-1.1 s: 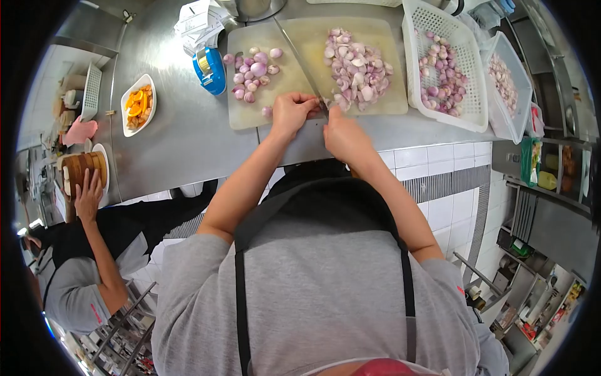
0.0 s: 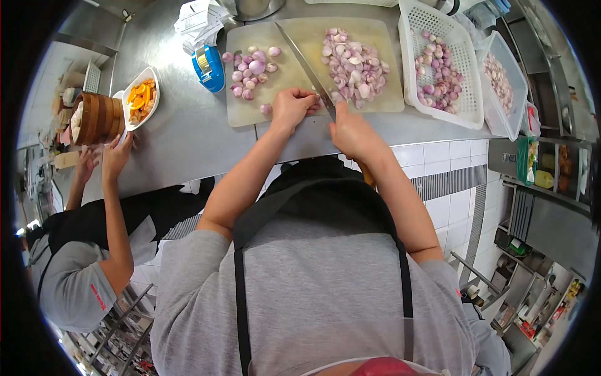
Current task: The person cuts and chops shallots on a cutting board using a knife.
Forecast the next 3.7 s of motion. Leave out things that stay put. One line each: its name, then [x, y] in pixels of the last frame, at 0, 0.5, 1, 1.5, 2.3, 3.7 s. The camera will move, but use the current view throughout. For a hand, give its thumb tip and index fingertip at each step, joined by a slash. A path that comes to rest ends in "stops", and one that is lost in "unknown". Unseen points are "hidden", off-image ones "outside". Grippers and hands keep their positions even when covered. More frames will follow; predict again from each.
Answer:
large knife with orange handle: [325, 97] [324, 96] [319, 92] [320, 94] [323, 91] [366, 82]
left hand: [317, 93]/[316, 93] [317, 93]/[316, 94] [315, 94]/[315, 95] [315, 94]/[315, 94] [319, 102]/[315, 94] [369, 88]/[381, 69]
right hand: [335, 123]/[342, 115] [334, 122]/[340, 113] [329, 120]/[336, 109] [331, 123]/[338, 113] [331, 114]/[339, 105] [379, 113]/[390, 102]

